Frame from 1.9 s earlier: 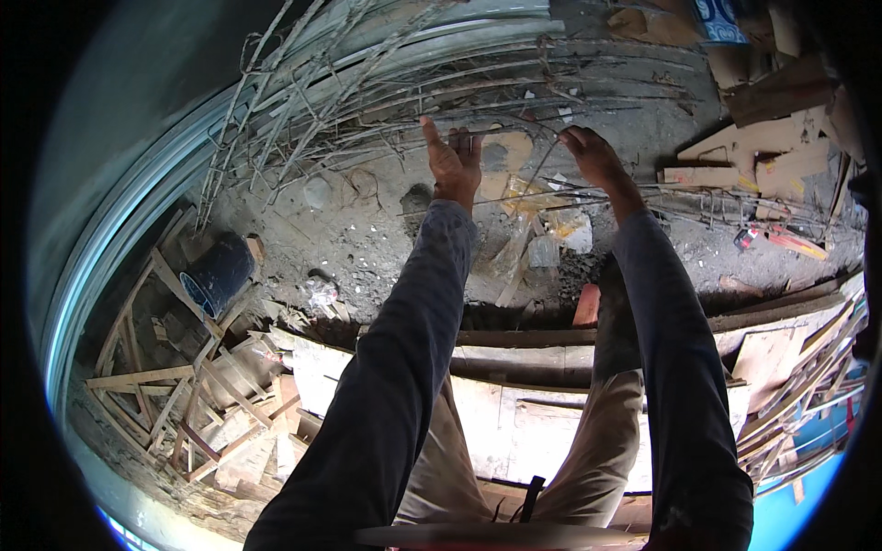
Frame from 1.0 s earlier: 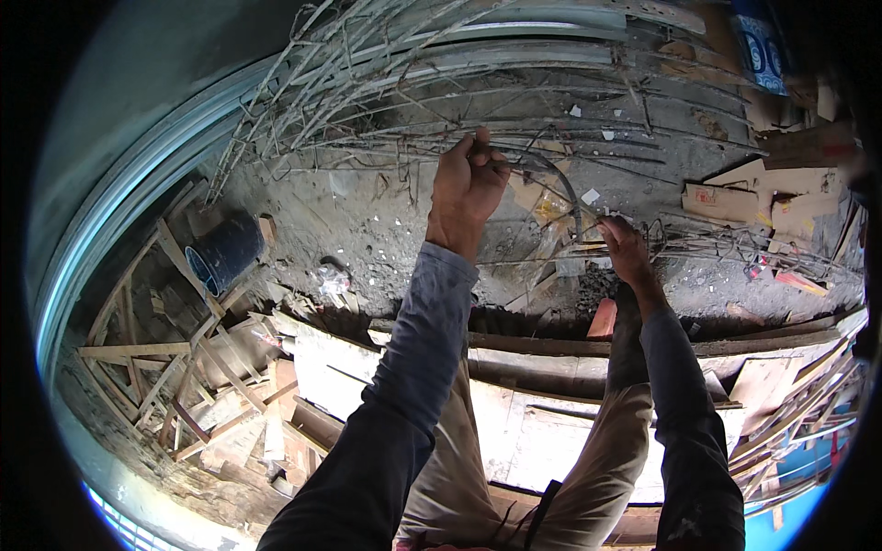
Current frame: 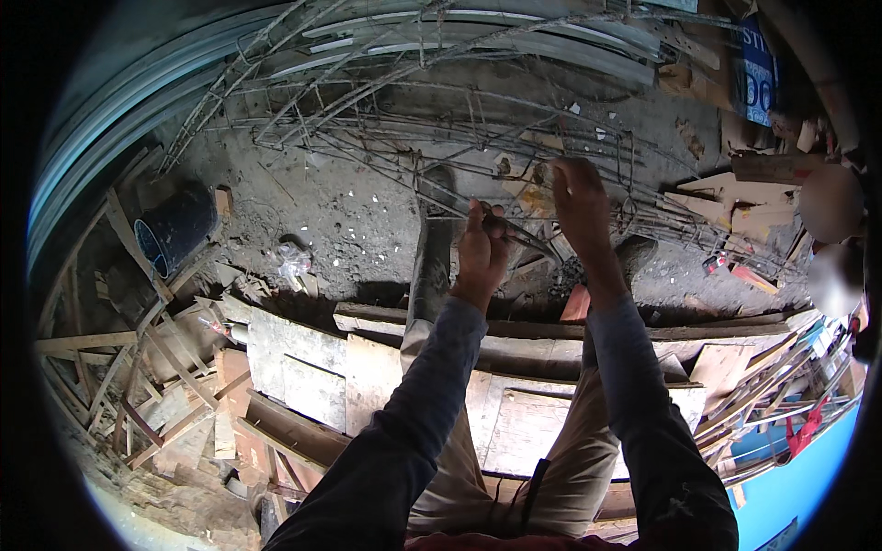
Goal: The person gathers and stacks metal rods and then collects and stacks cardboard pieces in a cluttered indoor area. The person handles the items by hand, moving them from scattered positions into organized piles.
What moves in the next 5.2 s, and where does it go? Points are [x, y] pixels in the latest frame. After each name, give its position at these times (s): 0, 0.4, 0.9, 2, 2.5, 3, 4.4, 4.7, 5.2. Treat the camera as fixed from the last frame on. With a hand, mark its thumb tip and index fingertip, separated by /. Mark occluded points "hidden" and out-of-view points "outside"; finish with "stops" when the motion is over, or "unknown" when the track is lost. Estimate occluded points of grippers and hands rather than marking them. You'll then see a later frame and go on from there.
bent rebar bundle: [441, 197] [431, 187] [414, 199] [376, 180] [380, 178] [410, 260] [414, 372] [289, 204] outside
left hand: [471, 202]/[486, 206] [481, 202]/[498, 208] [467, 219]/[487, 232] [400, 289]/[414, 272] [319, 100]/[341, 94] [322, 116]/[337, 107] [383, 359]/[387, 331] [213, 212]/[198, 178] [249, 7]/outside
right hand: [556, 173]/[557, 162] [519, 149]/[530, 144] [534, 126]/[541, 121] [444, 216]/[440, 173] [448, 191]/[440, 173] [455, 263]/[449, 245] [530, 411]/[524, 382] [442, 494]/[437, 473] [482, 397]/[490, 374]

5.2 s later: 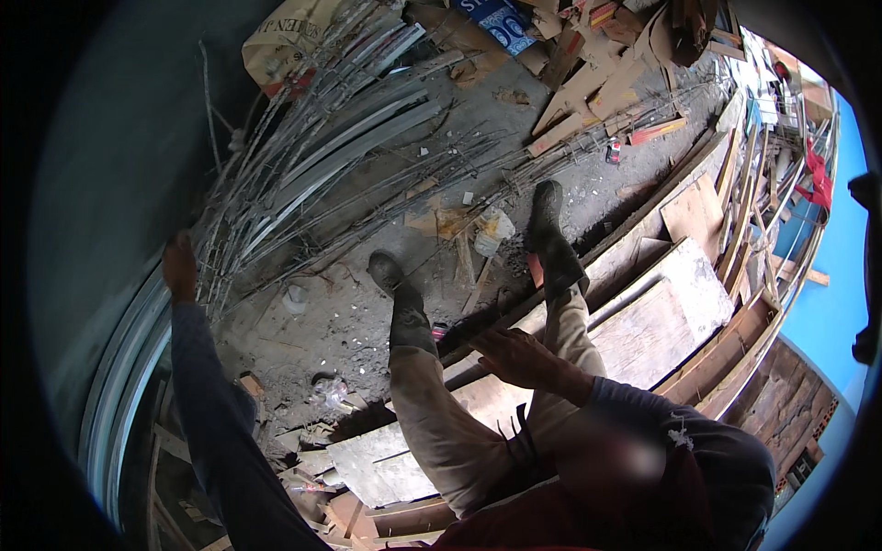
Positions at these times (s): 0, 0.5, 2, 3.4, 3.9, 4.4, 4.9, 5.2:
long rebar cage: [531, 172] [531, 172] [533, 177] [566, 245] [411, 415] [474, 324] [515, 314] [480, 339]
left hand: [191, 235]/[185, 227] [345, 262]/[337, 255] [486, 236]/[472, 219] [339, 439]/[303, 436] [270, 524]/[254, 541] [363, 423]/[367, 381] [379, 454]/[372, 419] [404, 469]/[403, 430]
right hand: [481, 360]/[473, 342] [462, 210]/[444, 214] [550, 178]/[541, 179] [564, 263]/[550, 275] [487, 357]/[477, 373] [492, 337]/[473, 339] [602, 257]/[602, 244] [606, 204]/[600, 206]

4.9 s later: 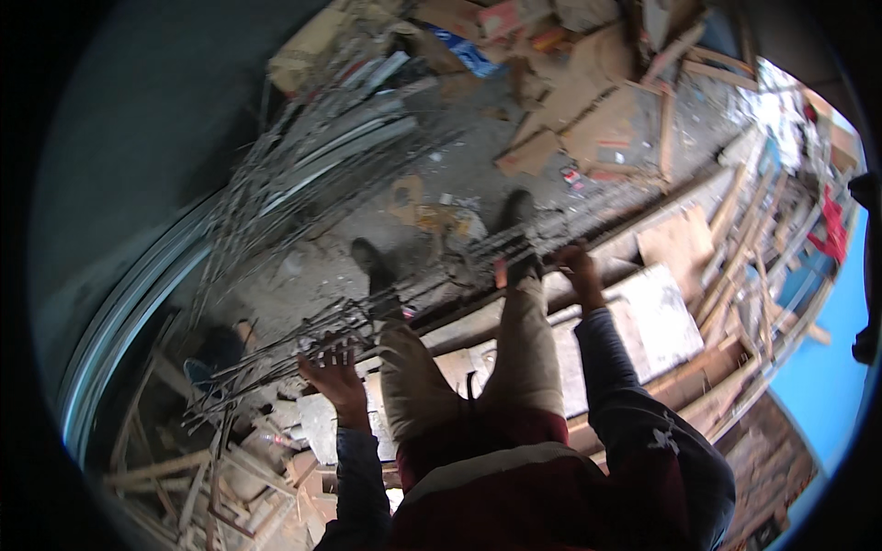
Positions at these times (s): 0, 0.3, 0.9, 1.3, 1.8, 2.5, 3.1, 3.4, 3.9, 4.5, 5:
long rebar cage: [434, 289] [411, 308] [358, 307] [292, 306] [263, 247] [262, 226] [274, 271] [266, 277] [231, 186] [249, 135] [249, 135]
left hand: [296, 361]/[305, 341] [314, 383]/[325, 356] [241, 363]/[254, 339] [187, 345]/[197, 326] [266, 383]/[275, 360] [188, 314]/[211, 286] [188, 341]/[187, 334] [188, 337]/[188, 335] [181, 295]/[186, 282] [332, 343]/[338, 348] [282, 263]/[289, 261]
right hand: [546, 263]/[550, 252] [567, 218]/[564, 220] [527, 258]/[527, 262] [375, 285]/[364, 286] [206, 282]/[205, 278] [199, 261]/[203, 259] [181, 287]/[184, 290] [177, 284]/[181, 286] [167, 269]/[169, 270] [516, 335]/[514, 337] [491, 363]/[491, 361]

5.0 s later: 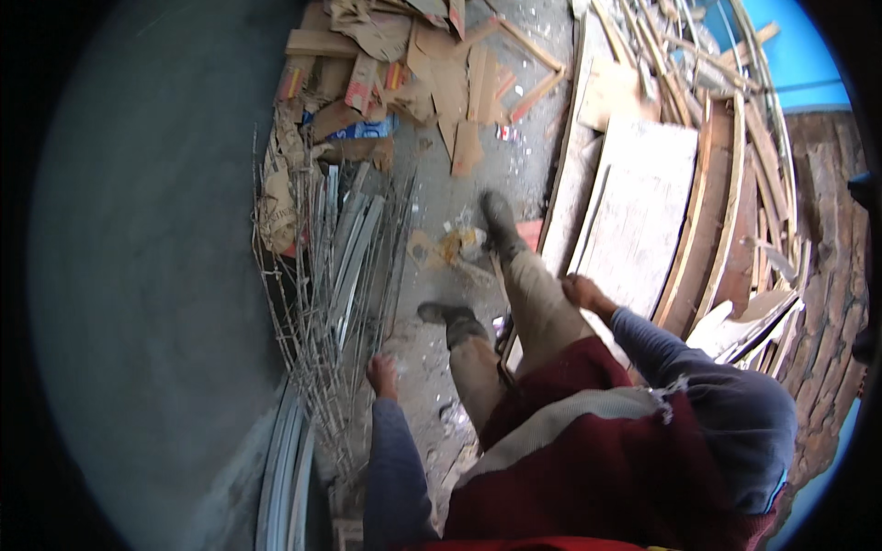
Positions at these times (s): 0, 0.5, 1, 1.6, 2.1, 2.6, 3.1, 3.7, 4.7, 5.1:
branched brown cardboard piece: [458, 121] [458, 121] [458, 121] [458, 121] [456, 123] [486, 92] [518, 49] outside hidden hidden
large printed cardboard frame: [517, 72] [517, 72] [517, 72] [517, 72] [526, 79] [537, 37] [527, 31] outside hidden hidden
torn-edged cardboard strip: [481, 83] [481, 83] [481, 83] [481, 83] [481, 83] [498, 69] [540, 73] [540, 73] [516, 103] [495, 80]
left hand: [377, 352]/[381, 349] [464, 253]/[462, 259] [464, 160]/[460, 166] [468, 161]/[448, 162] [464, 143]/[453, 144] [489, 115]/[481, 117] [534, 86]/[526, 86] outside unknown
right hand: [565, 283]/[566, 285] [599, 234]/[593, 240] [609, 224]/[604, 232] [535, 123]/[542, 135] [536, 117]/[540, 111] [553, 103]/[559, 90] [538, 102]/[540, 86] [571, 63]/[571, 54] [523, 112]/[532, 110] [501, 88]/[507, 92]

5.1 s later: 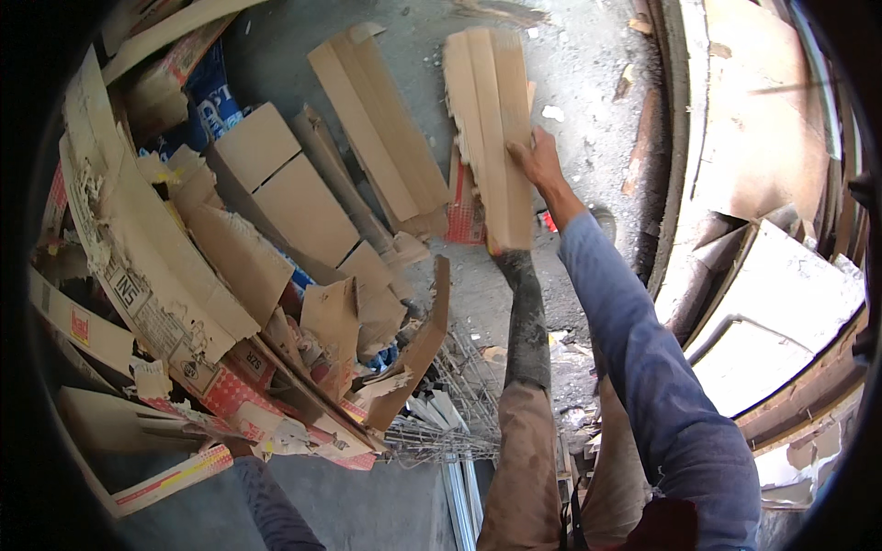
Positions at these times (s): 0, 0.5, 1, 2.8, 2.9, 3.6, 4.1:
torn-edged cardboard strip: [491, 138] [475, 115] [377, 159] [133, 415] stops
red and yellow printed cardboard strip: [464, 193] [473, 157] [418, 176] [203, 385] stops
right hand: [510, 141]/[526, 132] [495, 126]/[499, 121] [411, 165]/[435, 153] [394, 473]/[372, 455] [492, 430]/[479, 413] [627, 403]/[623, 402] [668, 395]/[660, 398]

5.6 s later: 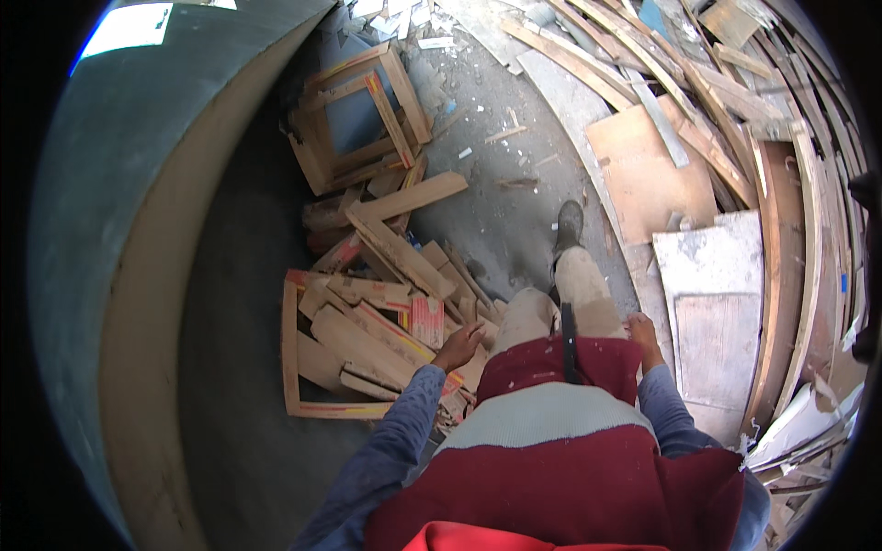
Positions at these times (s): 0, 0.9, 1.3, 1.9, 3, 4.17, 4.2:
wide cardboard frame: [369, 107] [369, 107] [369, 107] [369, 107] [353, 97] [358, 92] [359, 91]
narrow cardboard frame: [351, 135] [351, 135] [351, 135] [347, 126] [354, 112] stops
left hand: [484, 332]/[482, 325] [460, 198]/[461, 200] [428, 156]/[427, 159] [402, 129]/[406, 119] [387, 118]/[389, 113] [381, 96]/[384, 77] [384, 97]/[384, 76]
right hand: [628, 317]/[625, 319] [551, 266]/[569, 261] [543, 262]/[562, 257] [547, 264]/[562, 259] [552, 265]/[566, 264] stops

